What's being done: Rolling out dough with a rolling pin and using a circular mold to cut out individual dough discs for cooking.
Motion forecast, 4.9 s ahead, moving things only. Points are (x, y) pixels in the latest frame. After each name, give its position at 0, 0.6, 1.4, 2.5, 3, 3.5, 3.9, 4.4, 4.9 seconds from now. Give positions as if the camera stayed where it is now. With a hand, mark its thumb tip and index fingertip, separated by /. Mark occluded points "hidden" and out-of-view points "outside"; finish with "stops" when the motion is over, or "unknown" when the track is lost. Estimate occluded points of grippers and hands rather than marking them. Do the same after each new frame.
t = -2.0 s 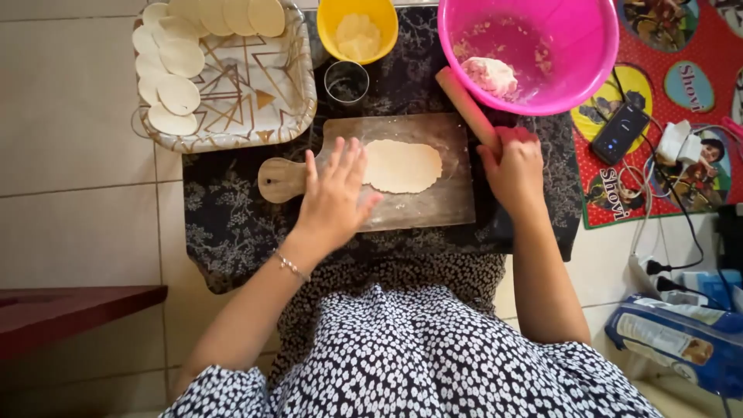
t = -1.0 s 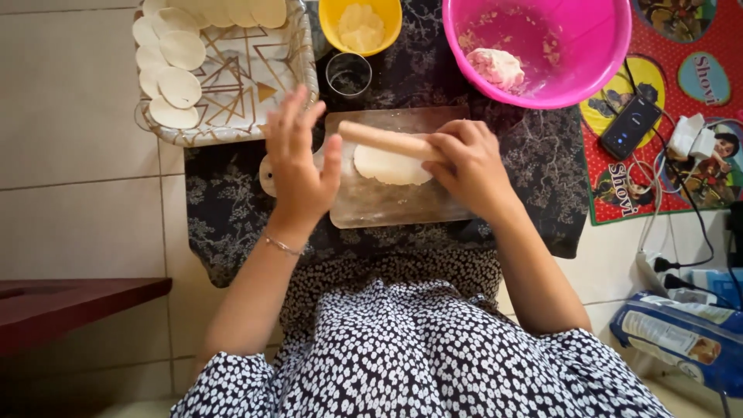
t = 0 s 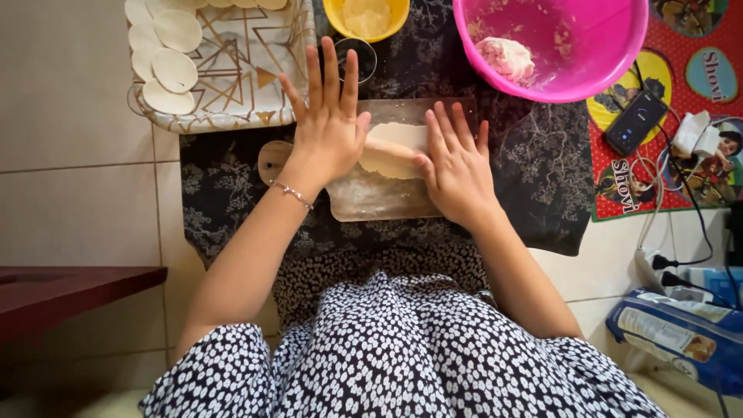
wooden rolling pin: (392, 151) (391, 167) (393, 144) (397, 132) (395, 168) (396, 132) (396, 126) (397, 169) (401, 155)
left hand: (369, 112)/(350, 52) (361, 140)/(341, 85) (366, 102)/(344, 43) (370, 76)/(331, 25) (373, 163)/(346, 111) (376, 87)/(337, 37) (373, 75)/(332, 24) (379, 169)/(354, 121) (382, 149)/(350, 96)
right hand: (419, 156)/(429, 113) (408, 183)/(423, 137) (416, 127)/(430, 90) (416, 97)/(414, 63) (418, 169)/(429, 122) (416, 90)/(425, 52) (415, 77)/(421, 47) (416, 170)/(431, 123) (417, 144)/(430, 100)

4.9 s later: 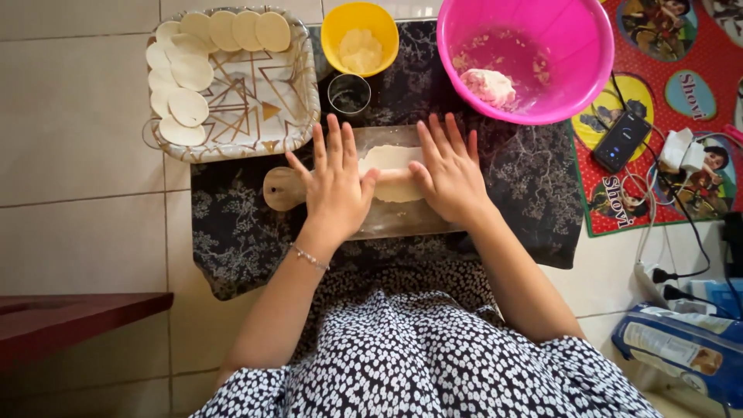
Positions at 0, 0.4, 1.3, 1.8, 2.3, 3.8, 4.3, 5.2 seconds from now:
wooden rolling pin: (395, 175) (393, 181) (395, 150) (395, 147) (392, 172) (511, 156) stops
metal ring cutter: (348, 94) (348, 94) (348, 94) (348, 94) (348, 94) (348, 101) (381, 166) (378, 167)
left hand: (377, 171)/(346, 124) (375, 179)/(353, 134) (371, 107)/(339, 62) (373, 102)/(331, 59) (373, 169)/(349, 122) (349, 127)/(342, 124) (373, 194)/(367, 181) (368, 190)/(361, 146)
right hand: (410, 166)/(419, 125) (410, 174)/(418, 135) (406, 107)/(409, 75) (407, 104)/(407, 81) (409, 159)/(417, 121) (526, 183)/(540, 163) (390, 201)/(407, 143) (373, 195)/(389, 139)

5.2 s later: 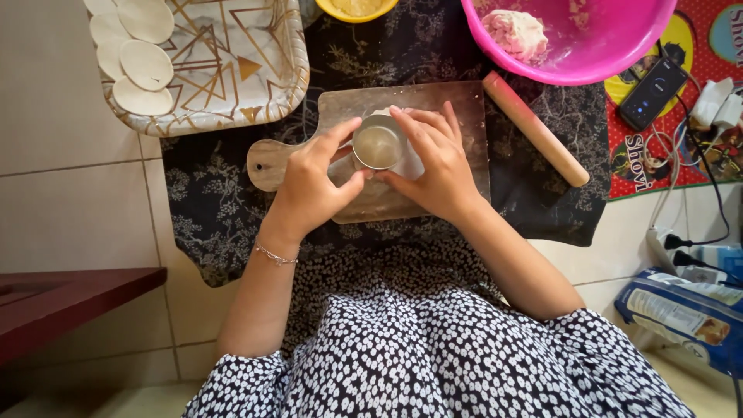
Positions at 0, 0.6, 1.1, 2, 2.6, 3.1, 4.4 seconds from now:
metal ring cutter: (378, 143) (378, 144) (379, 143) (372, 140) (374, 139) (349, 152) (426, 138)
left hand: (366, 171)/(358, 119) (338, 152)/(354, 117) (347, 157)/(356, 122) (345, 177)/(322, 131) (393, 207)/(325, 135) (350, 216)/(271, 142) (356, 199)/(323, 138)
right hand: (372, 174)/(392, 109) (374, 176)/(388, 113) (385, 177)/(394, 110) (345, 154)/(354, 132) (344, 151)/(353, 133) (341, 197)/(331, 115) (426, 168)/(416, 105)

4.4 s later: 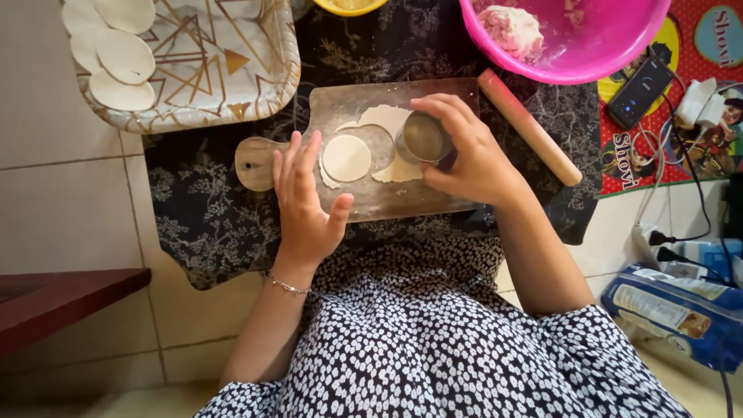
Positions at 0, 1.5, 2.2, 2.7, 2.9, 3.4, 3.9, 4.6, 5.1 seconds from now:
metal ring cutter: (424, 138) (424, 140) (421, 36) (427, 30) stops
round dough disc: (346, 158) (346, 158) (346, 158) (342, 146) (334, 131) (331, 97) (323, 112) (157, 86) (135, 79)
left hand: (353, 201)/(319, 138) (351, 172)/(332, 143) (367, 183)/(339, 136) (349, 166)/(316, 124) (337, 158)/(307, 113) (330, 139)/(306, 103) (331, 127)/(285, 61) (144, 75)/(162, 76) (79, 76)/(90, 55)
right hand: (424, 168)/(415, 105) (406, 130)/(405, 122) (395, 12)/(407, 26) (357, 116)/(358, 101) (353, 144)/(345, 113) (343, 121)/(331, 56) (335, 104)/(327, 89) (405, 138)/(399, 127) (459, 129)/(454, 123)

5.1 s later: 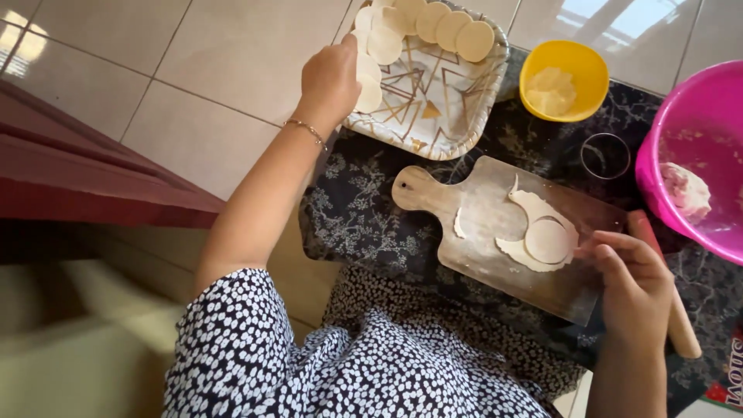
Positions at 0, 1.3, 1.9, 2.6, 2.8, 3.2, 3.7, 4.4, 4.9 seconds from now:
round dough disc: (548, 240) (545, 231) (548, 230) (543, 234) (540, 225) (436, 139) (409, 45) (408, 37) (417, 31)
left hand: (332, 76)/(348, 66) (495, 182)/(503, 167) (540, 222)/(527, 227) (536, 230)/(520, 205) (532, 219)/(532, 198) (434, 139)/(441, 136) (408, 30)/(416, 28) (399, 16)/(399, 11) (451, 228)/(455, 213)
right hand: (597, 244)/(595, 237) (524, 240)/(545, 232) (532, 240)/(535, 245) (532, 242)/(536, 247) (524, 247)/(538, 242) (566, 242)/(573, 238) (595, 240)/(590, 241) (593, 236)/(591, 236) (603, 244)/(597, 247)

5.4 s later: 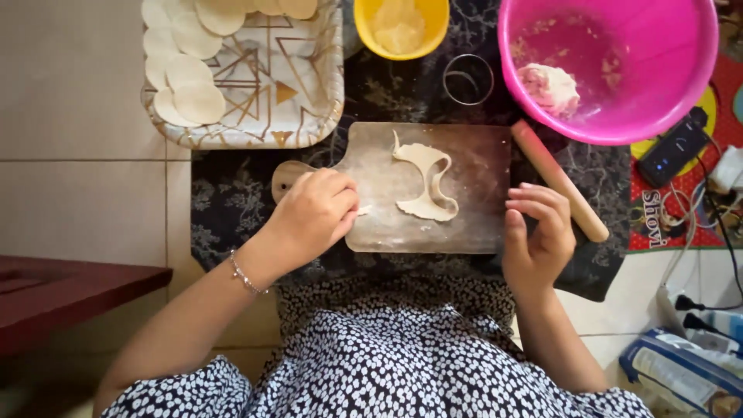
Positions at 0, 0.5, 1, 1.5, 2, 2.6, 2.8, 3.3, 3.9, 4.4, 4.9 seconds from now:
rolled dough sheet: (425, 180) (425, 180) (428, 181) (421, 167) (422, 164) (414, 157) (395, 140) (362, 155) hidden hidden hidden
small dough scrap: (363, 210) (365, 215) (419, 167) hidden hidden hidden hidden hidden hidden hidden hidden
lump of dough: (548, 88) (548, 88) (548, 88) (548, 88) (548, 88) (548, 88) (548, 88) (548, 88) (530, 86) (533, 83) (525, 80)
left hand: (357, 212)/(349, 209) (358, 219)/(357, 217) (414, 168)/(415, 165) (397, 154)/(405, 136) (402, 163)/(414, 148) (390, 112)/(419, 121) (366, 105)/(423, 120) (361, 104)/(372, 133) (363, 109)/(359, 158) (354, 106)/(356, 151) (350, 106)/(355, 149)
right hand: (511, 207)/(509, 204) (443, 216)/(448, 170) (445, 181)/(442, 174) (428, 168)/(422, 152) (425, 182)/(422, 142) (414, 172)/(419, 149) (396, 145)/(399, 130) (468, 131)/(472, 110) (540, 97)/(524, 71) (533, 103)/(527, 54) (525, 67)/(533, 89)

